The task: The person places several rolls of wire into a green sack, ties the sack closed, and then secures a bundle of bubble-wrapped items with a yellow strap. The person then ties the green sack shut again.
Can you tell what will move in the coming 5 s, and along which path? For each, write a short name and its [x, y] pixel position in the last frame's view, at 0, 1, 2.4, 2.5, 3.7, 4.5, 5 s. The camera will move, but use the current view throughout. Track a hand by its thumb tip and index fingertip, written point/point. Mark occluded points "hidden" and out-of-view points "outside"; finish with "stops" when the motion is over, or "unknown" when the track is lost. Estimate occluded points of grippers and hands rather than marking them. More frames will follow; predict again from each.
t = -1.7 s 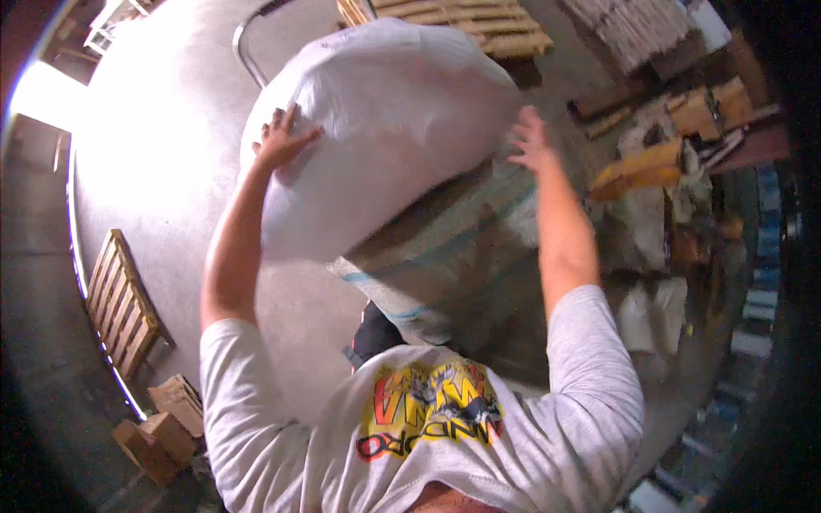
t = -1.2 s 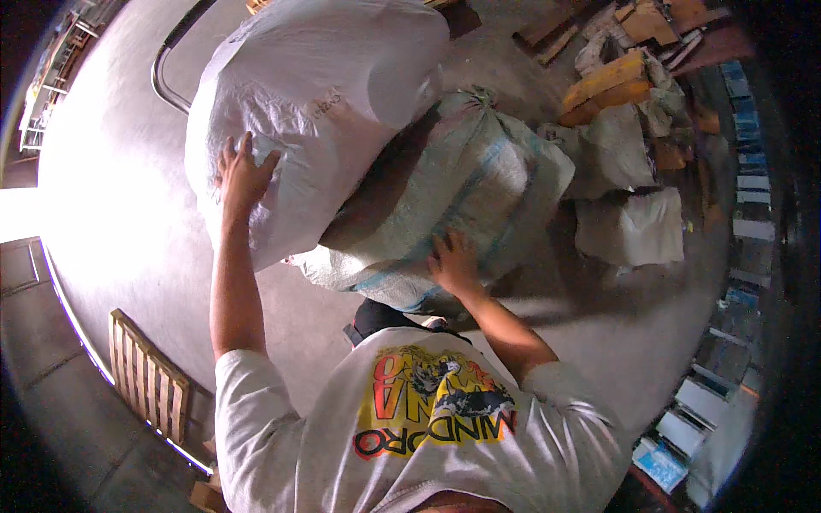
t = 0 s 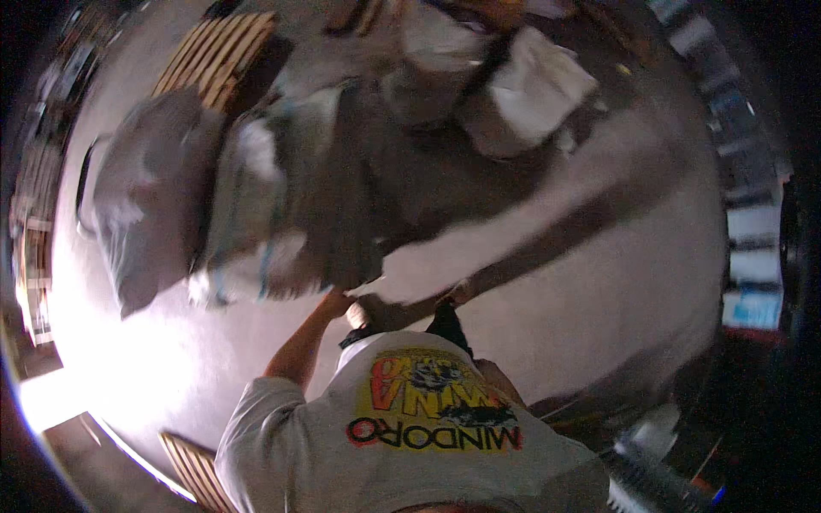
beige sack of wire rolls: [529, 92] [529, 92] [534, 85] [536, 85] [519, 85] [521, 49] [515, 66]
left hand: [357, 298]/[354, 282] [542, 192]/[532, 193] [510, 45]/[504, 48] [510, 48]/[505, 50] [497, 94]/[497, 101] [516, 66]/[512, 71] [493, 83]/[487, 89]
right hand: [473, 364]/[468, 366] [612, 297]/[609, 297] [566, 92]/[564, 95] [569, 92]/[566, 95] [559, 73]/[555, 73] [530, 23]/[528, 24] [539, 46]/[537, 47]

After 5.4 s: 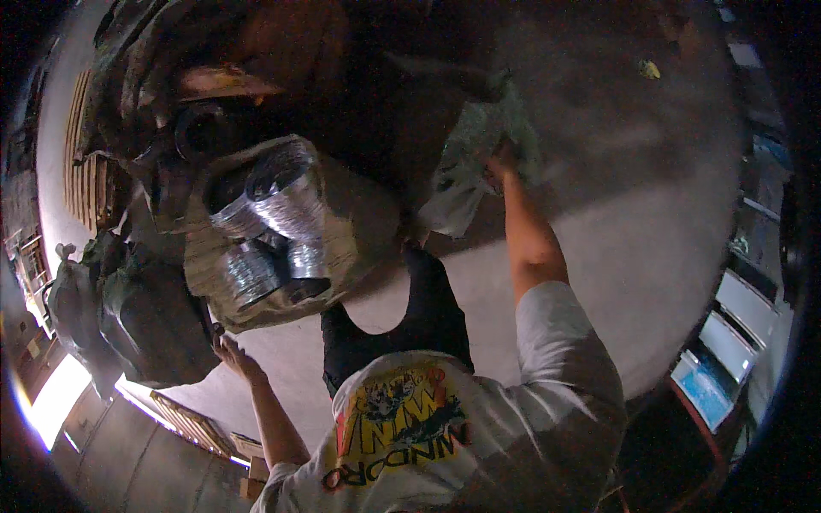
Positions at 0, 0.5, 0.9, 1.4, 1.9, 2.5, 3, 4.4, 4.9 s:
green woven sack: [477, 154] [470, 178] [490, 224] [498, 232] [475, 269] [475, 277] [517, 273] [498, 263] [512, 254]
left hand: [226, 339]/[221, 333] [375, 335]/[370, 328] [486, 281]/[471, 262] [508, 314]/[499, 312] [438, 350]/[435, 347] [458, 312]/[439, 291] [444, 329]/[438, 324] [419, 305]/[408, 294] [435, 244]/[438, 236]
right hand: [471, 149]/[486, 135] [458, 264]/[458, 255] [478, 339]/[479, 328] [528, 238]/[518, 240] [536, 266]/[533, 260] [530, 318]/[529, 307] [619, 277]/[604, 267] [589, 293]/[591, 292] [617, 276]/[612, 267]

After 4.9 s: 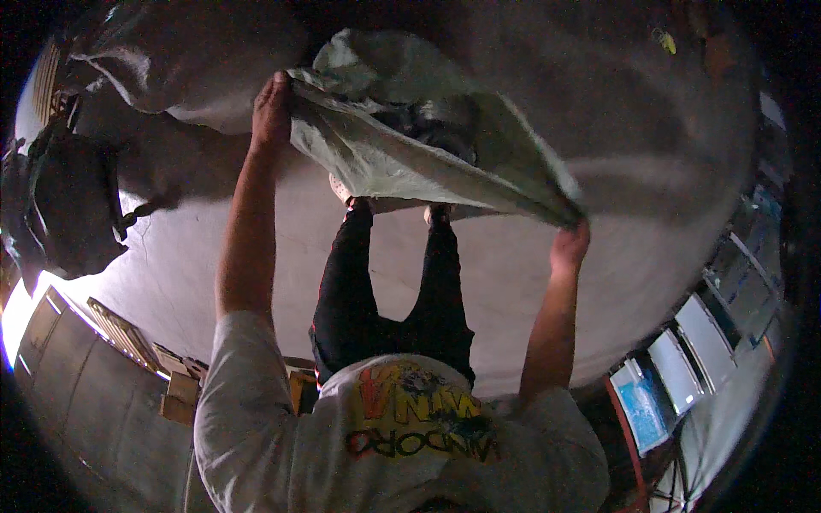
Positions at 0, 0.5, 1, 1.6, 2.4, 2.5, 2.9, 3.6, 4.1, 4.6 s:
green woven sack: [417, 128] [412, 120] [423, 112] [405, 117] [418, 149] [419, 150] [424, 159] [404, 148] [397, 153] [395, 159]
left hand: [286, 76]/[300, 73] [263, 140]/[260, 122] [292, 107]/[304, 96] [297, 128]/[287, 100] [286, 212]/[277, 186] [278, 205]/[276, 178] [261, 195]/[272, 173] [442, 152]/[428, 131] [436, 152]/[440, 140] [441, 161]/[427, 117]
right hand: [580, 211]/[576, 198] [557, 181]/[560, 162] [569, 123]/[552, 107] [528, 165]/[518, 152] [596, 174]/[593, 173] [575, 178]/[580, 172] [566, 174]/[566, 167] [460, 133]/[459, 131] [450, 186]/[468, 129] [465, 123]/[456, 99]

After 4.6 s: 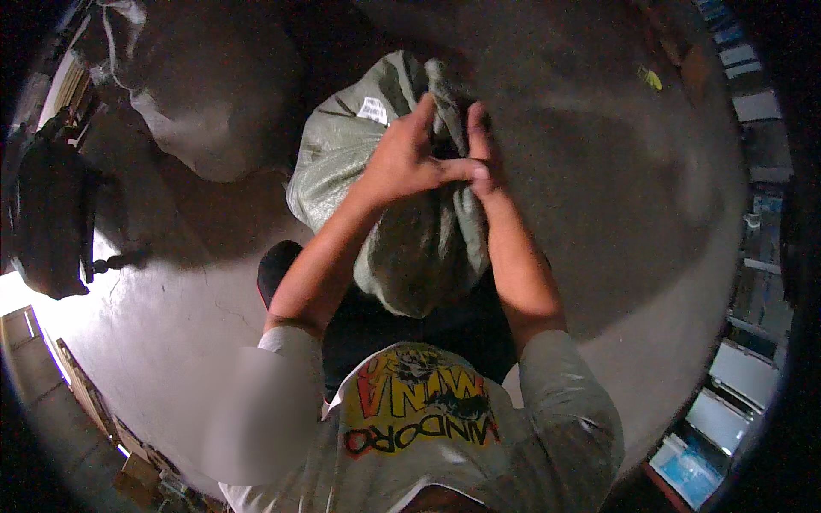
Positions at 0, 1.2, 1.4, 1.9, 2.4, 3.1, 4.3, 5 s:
green woven sack: [391, 180] [375, 185] [381, 201] [376, 196] [374, 180] [404, 182] [415, 180] [410, 178]
left hand: [463, 157]/[436, 101] [469, 189]/[470, 146] [444, 153]/[451, 124] [416, 157]/[411, 130] [433, 238]/[436, 209] [422, 129]/[425, 144] [400, 138]/[408, 140] [391, 297]/[401, 288]
right hand: [486, 121]/[469, 106] [423, 173]/[421, 144] [423, 194]/[411, 173] [466, 144]/[442, 141] [442, 176]/[434, 173] [415, 197]/[411, 186] [426, 212]/[418, 192] [478, 293]/[479, 290]

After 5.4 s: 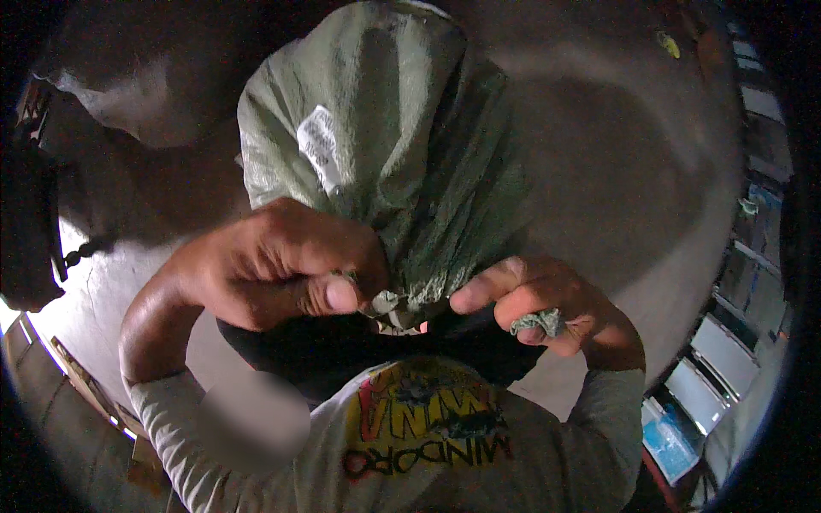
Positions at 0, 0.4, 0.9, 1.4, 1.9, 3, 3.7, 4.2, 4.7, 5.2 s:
green woven sack: [382, 160] [406, 146] [421, 160] [412, 159] [396, 154] [364, 144] [367, 135] [366, 132] [358, 150] [387, 145]
left hand: [348, 302]/[344, 303] [365, 255]/[361, 257] [306, 219]/[339, 248] [389, 348]/[359, 338] [349, 275]/[339, 278] [300, 63]/[342, 73] [492, 198]/[481, 190] [460, 184]/[450, 157] [477, 152]/[476, 125] [410, 123]/[379, 82]
right hand: [505, 334]/[500, 330] [523, 264]/[517, 254] [649, 200]/[604, 195] [559, 317]/[560, 299] [543, 237]/[540, 245] [517, 17]/[489, 23] [502, 44]/[502, 53] [537, 42]/[527, 38] [426, 164]/[419, 122] [454, 115]/[453, 90]

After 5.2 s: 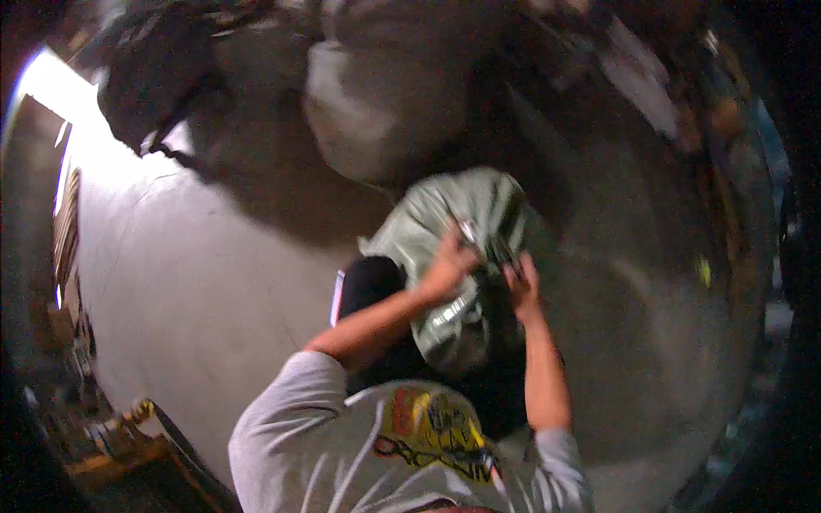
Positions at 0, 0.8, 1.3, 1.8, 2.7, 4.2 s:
green woven sack: [459, 263] [471, 258] [471, 255] [465, 253] [463, 259] [454, 246]
left hand: [478, 256]/[475, 227] [505, 279]/[530, 251] [500, 252]/[498, 246] [481, 285]/[493, 271] [479, 255]/[493, 248] [459, 267]/[464, 236]
right hand: [501, 265]/[507, 253] [484, 260]/[492, 242] [504, 246]/[503, 240] [494, 262]/[501, 253] [499, 261]/[509, 252] [499, 276]/[508, 273]

